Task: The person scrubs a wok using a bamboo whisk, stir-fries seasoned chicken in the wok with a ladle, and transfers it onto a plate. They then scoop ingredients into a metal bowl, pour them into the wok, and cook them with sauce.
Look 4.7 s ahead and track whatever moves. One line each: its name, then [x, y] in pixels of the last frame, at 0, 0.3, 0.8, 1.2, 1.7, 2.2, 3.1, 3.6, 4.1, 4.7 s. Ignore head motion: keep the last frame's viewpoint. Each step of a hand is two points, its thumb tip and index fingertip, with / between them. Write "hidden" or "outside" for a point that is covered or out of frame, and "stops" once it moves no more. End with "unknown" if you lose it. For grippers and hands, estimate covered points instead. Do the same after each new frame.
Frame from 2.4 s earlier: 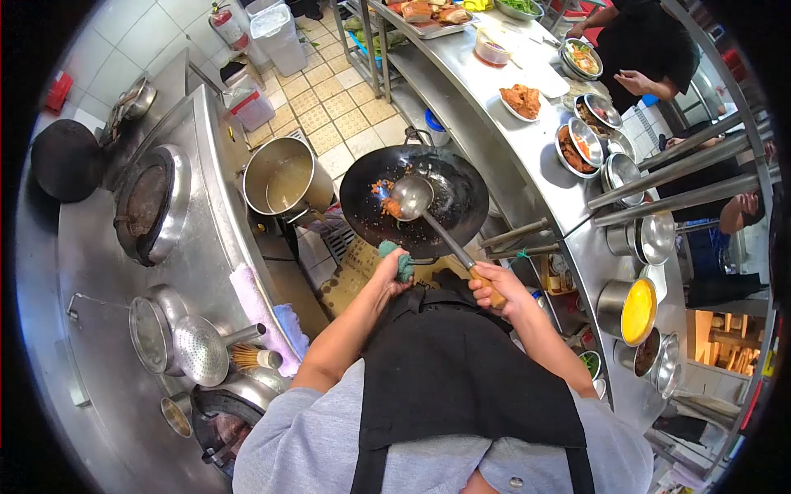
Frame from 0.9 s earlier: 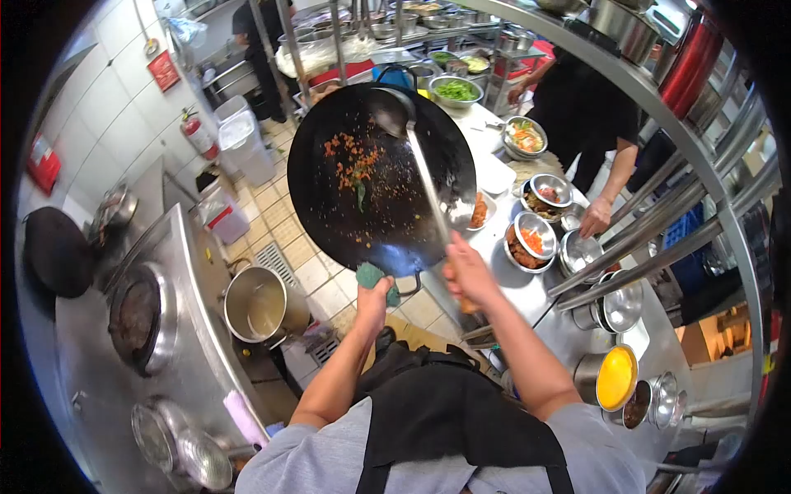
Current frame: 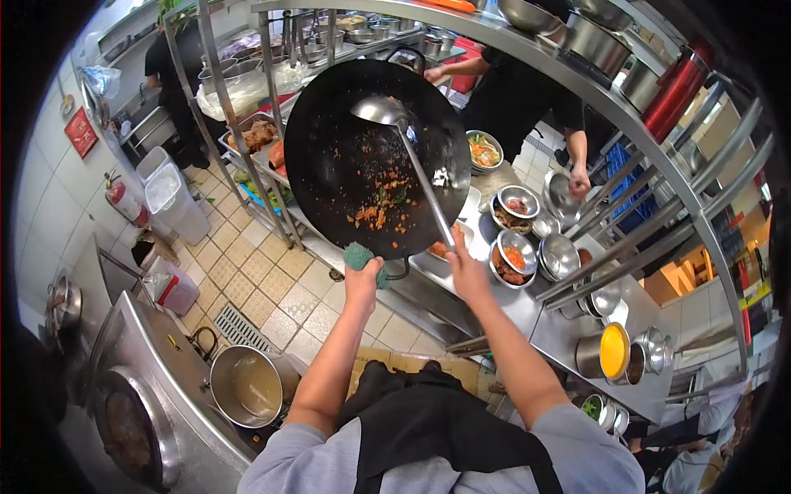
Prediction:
black wok: [377, 158] [378, 151] [388, 162] [392, 157] [396, 154] [387, 143] outside outside stops
long metal ladle with wooden grip: [423, 180] [435, 245] [467, 178] [417, 239] [472, 215] [519, 261] [252, 465] outside hidden hidden
green cloth: [363, 262] [353, 245] [357, 263] [361, 250] [375, 252] [377, 226] outside outside outside [478, 485]
left hand: [378, 257]/[372, 254] [371, 245]/[364, 240] [372, 261]/[366, 255] [375, 250]/[370, 243] [392, 249]/[384, 243] [391, 225]/[377, 219] outside outside outside [472, 481]/[472, 479]
right hand: [454, 265]/[458, 242] [481, 310]/[481, 289] [506, 266]/[508, 247] [478, 313]/[478, 293] [511, 294]/[514, 273] [556, 322]/[560, 300] [364, 461]/[332, 441] outside unknown

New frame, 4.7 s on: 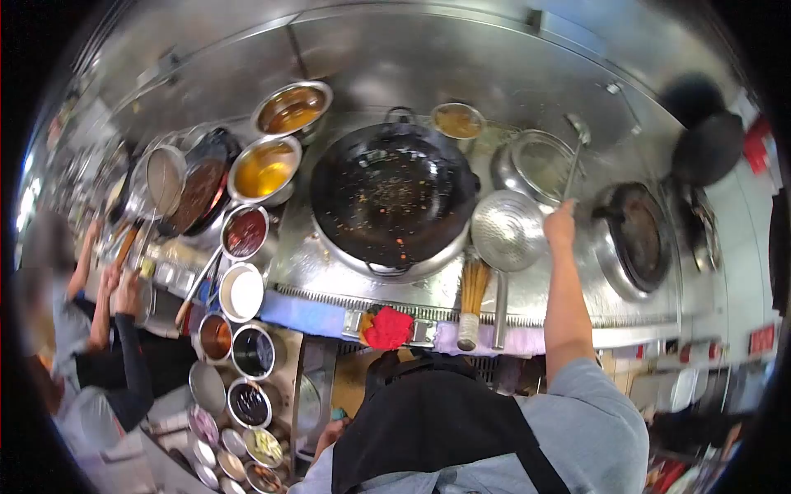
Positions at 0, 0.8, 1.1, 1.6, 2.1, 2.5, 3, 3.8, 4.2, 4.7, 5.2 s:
long metal ladle with wooden grip: [573, 167] [518, 226] [476, 283] [408, 278] [563, 184] [573, 203] [522, 253] [509, 304] [504, 295] stops
green cloth: [337, 417] [372, 265] [368, 264] [368, 266] [360, 286] [368, 266] [364, 266] [367, 266] [364, 265] stops
bamboo whisk: [472, 300] [472, 300] [472, 300] [472, 300] [472, 300] [472, 300] [472, 300] [472, 300] [480, 282] [355, 186] [379, 188]
left hand: [349, 424]/[348, 422] [380, 254]/[382, 256] [374, 254]/[376, 258] [374, 254]/[377, 261] [349, 264]/[370, 281] [377, 256]/[378, 259] [372, 256]/[376, 261] [375, 257]/[378, 261] [372, 256]/[372, 259] [370, 256]/[372, 259] [367, 249]/[367, 254]
right hand: [556, 210]/[564, 200] [561, 271]/[527, 248] [516, 347]/[505, 334] [423, 313]/[413, 310] [551, 230]/[555, 222] [594, 213]/[596, 215] [563, 303]/[534, 288] [496, 350]/[510, 336] [480, 334]/[496, 306] [363, 206]/[368, 194] [394, 207]/[398, 198]

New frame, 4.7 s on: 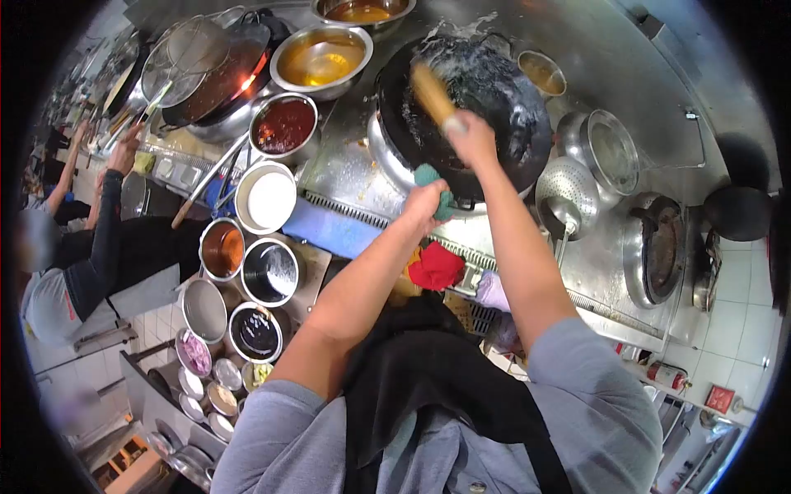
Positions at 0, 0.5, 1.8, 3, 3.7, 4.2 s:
black wok: [465, 120] [464, 120] [497, 129] [468, 124] stops
green cloth: [434, 190] [433, 189] [413, 183] [432, 192] [431, 192] [436, 259]
bamboo whisk: [439, 103] [465, 113] [485, 178] [468, 157] [656, 137] [519, 258]
left hand: [447, 185]/[445, 188] [447, 177]/[442, 181] [426, 197]/[420, 158] [444, 183]/[440, 185] [441, 170]/[440, 187] [434, 269]/[432, 242]
right hand: [451, 127]/[457, 115] [486, 139]/[489, 131] [491, 245]/[510, 220] [513, 176]/[506, 151] [640, 171]/[657, 163] [530, 309]/[535, 292]

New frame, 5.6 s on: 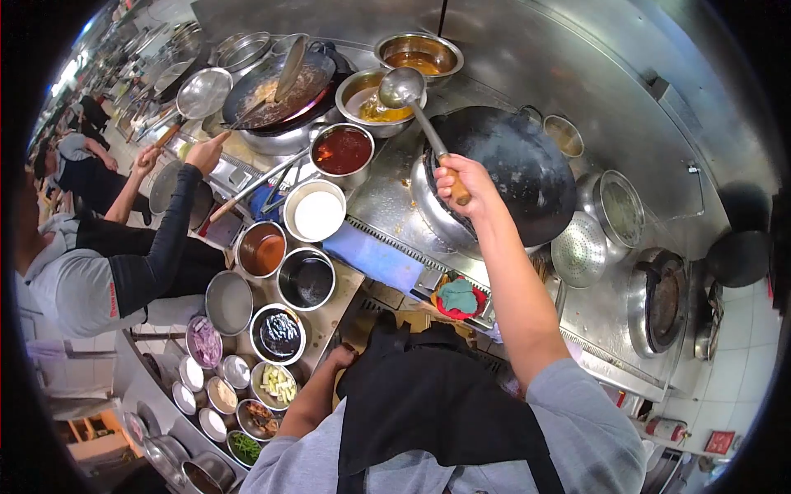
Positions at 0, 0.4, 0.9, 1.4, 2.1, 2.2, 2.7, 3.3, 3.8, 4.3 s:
long metal ladle with wooden grip: [428, 131] [529, 207] [565, 318] outside outside outside outside outside outside outside
left hand: [358, 352]/[353, 353] [428, 314]/[424, 311] [442, 320]/[437, 316] [436, 372]/[435, 364] outside outside outside outside outside outside
right hand: [445, 162]/[441, 161] [524, 267]/[534, 249] [550, 373]/[546, 372] outside outside outside outside outside outside outside

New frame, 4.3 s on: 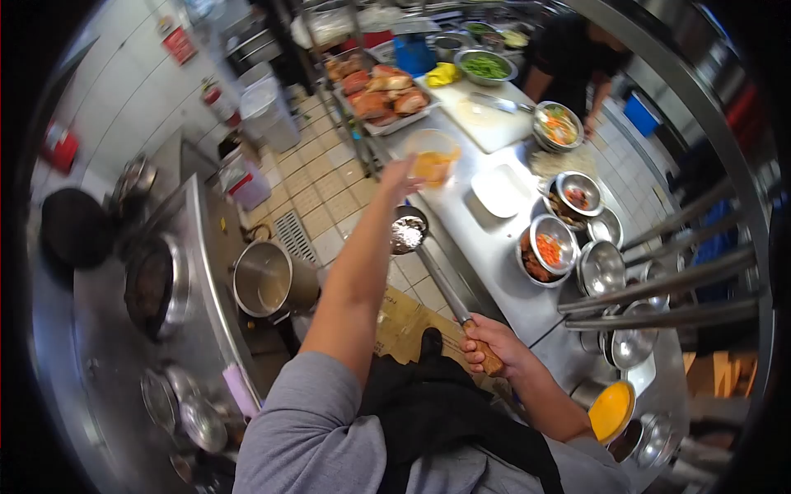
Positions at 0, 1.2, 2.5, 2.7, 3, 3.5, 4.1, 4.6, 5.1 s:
long metal ladle with wooden grip: [442, 284] [219, 493] outside stops
clear plastic sauce tub: [429, 159] hidden [504, 170] [504, 170] [504, 170] hidden hidden hidden hidden
small steel bowl for diced red pepper: [552, 245] [552, 245] [552, 245] [552, 245] [552, 245] [554, 238] [481, 466] outside outside
metal spoon: hidden hidden outside outside [511, 492] [496, 488] outside [195, 482] [189, 450]
left hand: [411, 156]/[408, 163] [425, 465]/[432, 462] [511, 402]/[508, 398] [520, 375]/[514, 373] [518, 274]/[509, 283] [538, 216]/[539, 215] [500, 457]/[501, 457] outside outside
right hand: [469, 331]/[454, 320] [234, 492]/[228, 488] outside outside outside outside outside [182, 464]/[189, 471] [175, 433]/[183, 439]

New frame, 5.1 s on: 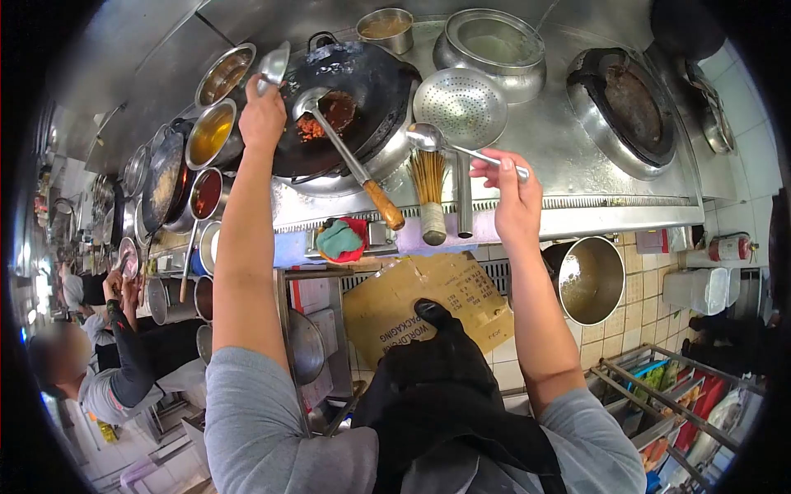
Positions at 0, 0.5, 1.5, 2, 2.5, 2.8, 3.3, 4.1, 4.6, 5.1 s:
long metal ladle with wooden grip: [342, 148] [342, 148] [342, 148] [342, 148] [342, 148] [342, 148] [341, 144] [360, 151] [317, 147] [251, 131]
small steel bowl for diced red pepper: [273, 68] [245, 189] outside outside stops
steel bowl for fried chicken: outside outside outside outside [406, 489] [315, 444] [213, 203] [277, 96] [263, 303] outside
metal spoon: [457, 148] [362, 163] [285, 396] [278, 434] stops
left hand: [278, 97]/[278, 92] [246, 218]/[248, 222] [544, 481]/[550, 476] outside [422, 492]/[421, 486] [319, 463]/[317, 458] [206, 232]/[209, 236] [271, 124]/[271, 114] [266, 328]/[262, 330] outside
right hand: [507, 158]/[485, 154] [428, 159]/[407, 157] [241, 396]/[246, 394] [268, 413]/[268, 404] [377, 294]/[373, 273] [409, 267]/[407, 249] [379, 200]/[388, 179] [400, 248]/[411, 219] [356, 192]/[340, 191] [283, 158]/[267, 172]

